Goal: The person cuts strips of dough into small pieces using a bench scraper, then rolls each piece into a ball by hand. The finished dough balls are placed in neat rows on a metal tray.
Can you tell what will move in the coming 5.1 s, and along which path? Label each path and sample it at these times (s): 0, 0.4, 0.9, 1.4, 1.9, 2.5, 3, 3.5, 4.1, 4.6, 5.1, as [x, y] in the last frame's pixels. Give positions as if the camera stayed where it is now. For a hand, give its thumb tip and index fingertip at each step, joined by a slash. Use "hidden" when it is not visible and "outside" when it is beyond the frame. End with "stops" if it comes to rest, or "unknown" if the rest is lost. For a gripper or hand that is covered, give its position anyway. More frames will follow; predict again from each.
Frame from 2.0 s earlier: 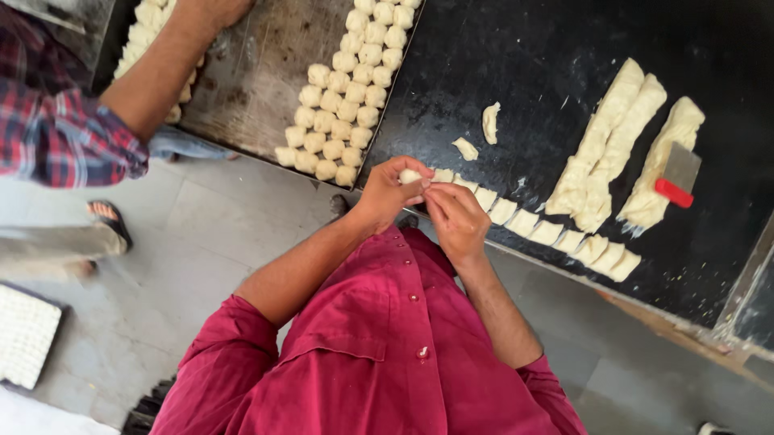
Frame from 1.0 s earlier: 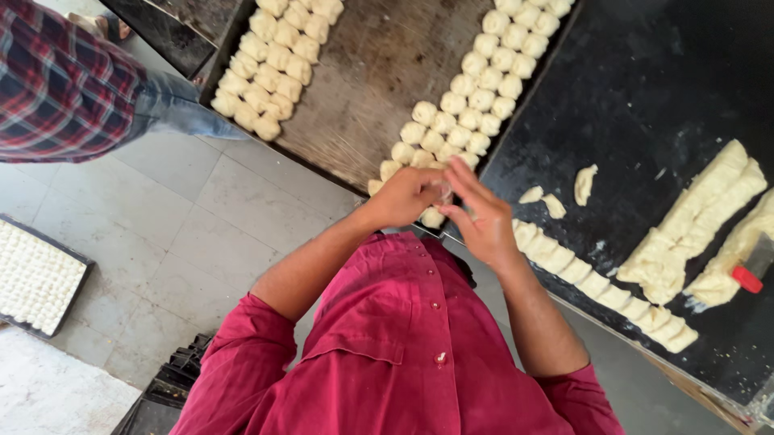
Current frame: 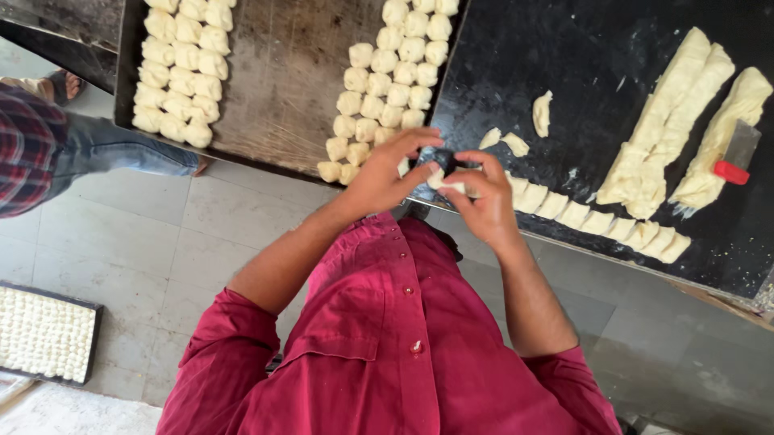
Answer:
small dough piece: [443, 181] [433, 199] [447, 208] [438, 199] [408, 190] [391, 191] [364, 18] [379, 48] stops
small dough piece: [436, 184] [436, 184] [436, 184] [436, 184] [436, 184] [436, 184] [436, 184] [436, 184] [472, 203] [512, 200] [474, 193]
left hand: [430, 169]/[438, 143] [443, 183]/[450, 173] [446, 192]/[447, 181] [442, 184]/[457, 161] [424, 186]/[424, 167] [410, 189]/[428, 169] [360, 67]/[359, 34] [388, 60]/[362, 12] [462, 196]/[474, 168] [482, 196]/[489, 181] [464, 177]/[478, 167]
right hand: [446, 193]/[451, 181] [450, 190]/[459, 170] [460, 191]/[460, 175] [444, 203]/[447, 191] [463, 243]/[460, 232] [413, 177]/[413, 154] [390, 31]/[375, 7] [492, 169]/[492, 152] [464, 195]/[463, 183] [484, 190]/[491, 171] [476, 186]/[478, 180]

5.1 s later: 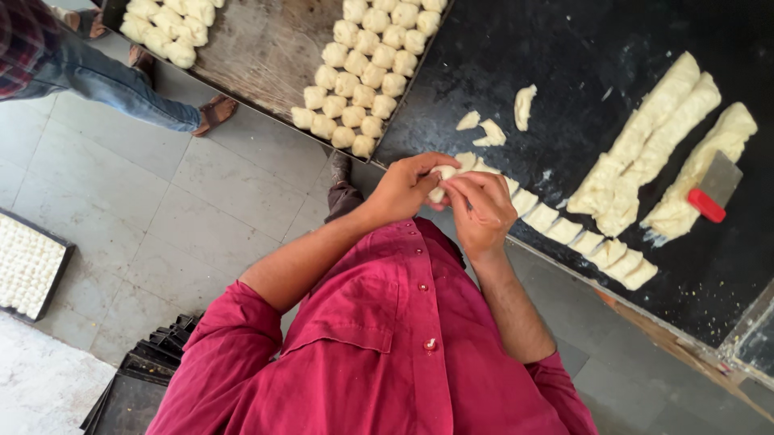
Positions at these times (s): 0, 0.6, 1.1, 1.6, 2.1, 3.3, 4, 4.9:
small dough piece: [441, 180] [399, 150] [391, 5] stops
small dough piece: [466, 161] [466, 161] [466, 161] [454, 203] [441, 203] [446, 191] [439, 179] outside
left hand: [438, 175]/[454, 168] [406, 159]/[417, 140] [397, 86]/[400, 47] [417, 141]/[425, 114] [443, 201]/[455, 186] [443, 192]/[457, 176] [441, 182]/[459, 162] [425, 48]/[420, 12]
right hand: [447, 183]/[450, 176] [406, 169]/[414, 124] [416, 28]/outside [451, 216]/[458, 188] [447, 206]/[451, 193] [481, 205]/[483, 190] [446, 202]/[439, 192] [466, 9]/outside

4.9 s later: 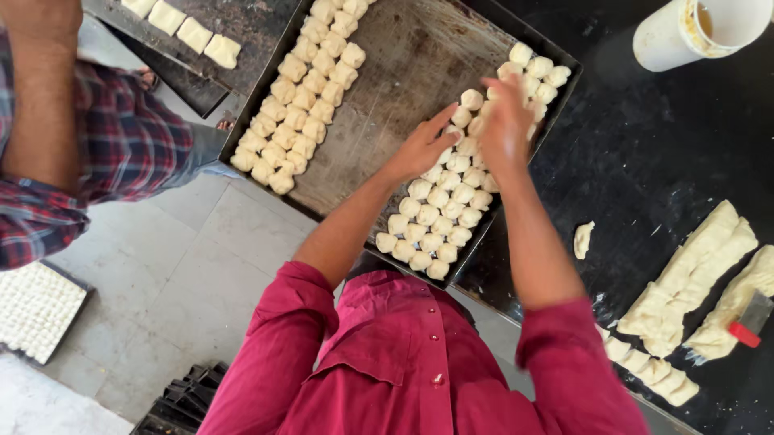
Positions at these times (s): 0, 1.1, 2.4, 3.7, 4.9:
small dough piece: hidden [494, 278] [475, 264] [518, 94] hidden
small dough piece: [542, 296] [542, 296] [542, 296] hidden [486, 279]
left hand: [458, 135]/[455, 104] [490, 272]/[501, 257] [483, 269]/[486, 258] [459, 184]/[466, 166] [488, 275]/[500, 259]
right hand: [499, 112]/[486, 83] [504, 277]/[509, 266] [481, 282]/[485, 276] [525, 70]/[522, 54] [488, 283]/[487, 265]

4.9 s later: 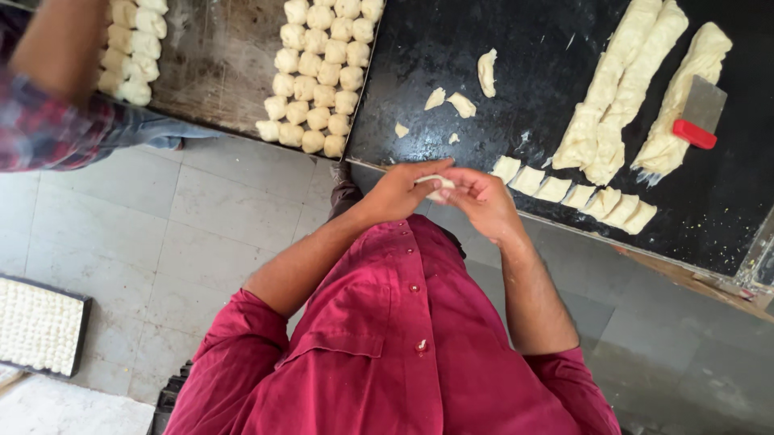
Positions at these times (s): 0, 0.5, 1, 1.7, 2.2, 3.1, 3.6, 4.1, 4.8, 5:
small dough piece: [437, 187] [467, 175] [439, 178] [407, 120] outside stops
small dough piece: [505, 169] [505, 169] [505, 169] [505, 169] [489, 184] [471, 201] [418, 176] [440, 188] [441, 200] [434, 189]
short dough scrap: [462, 105] [462, 105] [462, 105] [462, 105] [462, 105] [462, 105] [463, 149] hidden hidden hidden
left hand: [441, 183]/[451, 161] [445, 181]/[456, 169] [441, 178]/[455, 156] [416, 138]/[402, 87] [378, 109]/[381, 91] [462, 200]/[472, 174] [418, 167]/[424, 155] [443, 173]/[449, 160] [450, 186]/[464, 165] [449, 183]/[458, 154]
right hand: [444, 191]/[439, 172] [456, 178]/[463, 158] [448, 179]/[448, 171] [408, 146]/[401, 114] outside [463, 209]/[460, 194] [468, 143]/[464, 126] [455, 183]/[458, 164] [457, 177]/[458, 167] [448, 188]/[450, 177]

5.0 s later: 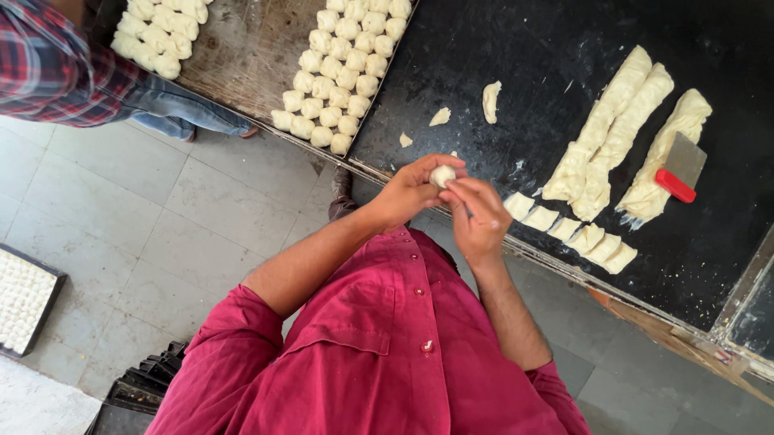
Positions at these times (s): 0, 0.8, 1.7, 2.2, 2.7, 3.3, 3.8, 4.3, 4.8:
small dough piece: [443, 175] [412, 165] outside hidden hidden hidden hidden hidden hidden
small dough piece: [518, 205] [518, 205] [518, 205] [518, 205] [534, 170] [399, 141] [420, 160] [427, 175] [416, 160]
left hand: [447, 191]/[461, 164] [421, 173]/[429, 149] [374, 98]/[380, 72] [411, 140]/[425, 134] [450, 191]/[459, 174] [383, 148]/[391, 143] [409, 174]/[420, 166] [406, 193]/[415, 173] [409, 171]/[418, 159]
right hand: [447, 193]/[451, 182] [433, 186]/[435, 171] outside [562, 177]/[563, 161] [489, 202]/[503, 189] [435, 139]/[436, 130] [418, 186]/[423, 169] [422, 200]/[425, 185] [470, 169]/[468, 159]

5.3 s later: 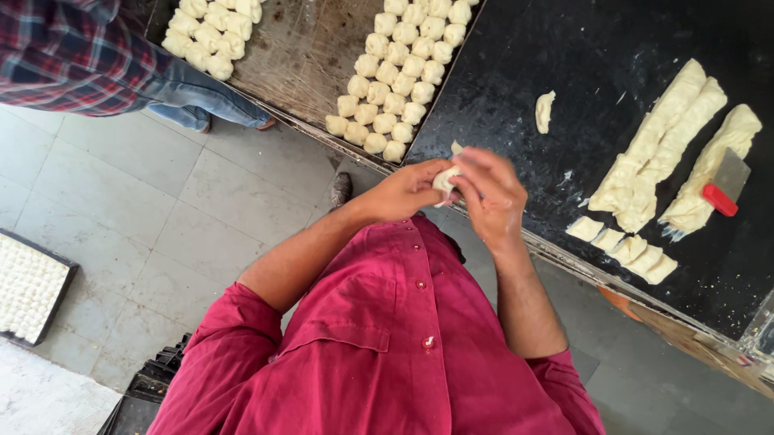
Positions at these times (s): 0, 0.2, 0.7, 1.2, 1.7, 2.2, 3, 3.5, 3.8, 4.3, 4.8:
small dough piece: [445, 181] [422, 180] [369, 175] [331, 128] [305, 128] [277, 127] stops
small dough piece: [584, 228] [584, 228] [584, 228] [584, 228] [558, 212] [439, 211] [409, 201] [419, 193] [420, 179] [405, 195] [347, 168]
long dough scrap: [544, 112] [544, 112] [544, 112] [544, 112] [544, 112] [544, 112] [544, 112] [520, 122] [508, 115] stops
left hand: [445, 194]/[463, 171] [427, 176]/[445, 168] [370, 185]/[387, 170] [328, 122]/[333, 90] [326, 121]/[322, 86] [437, 211]/[448, 187] [414, 201]/[423, 186] [419, 192]/[427, 186] [418, 181]/[428, 167] [423, 195]/[436, 183] [376, 179]/[388, 155]
right hand: [458, 177]/[460, 161] [439, 186]/[435, 179] [369, 178]/[371, 135] [341, 140]/[333, 123] [541, 211]/[552, 194] [446, 223]/[441, 207] [426, 213]/[427, 202] [511, 134]/[514, 131] [496, 137]/[493, 135] [429, 186]/[423, 177] [370, 187]/[367, 172]

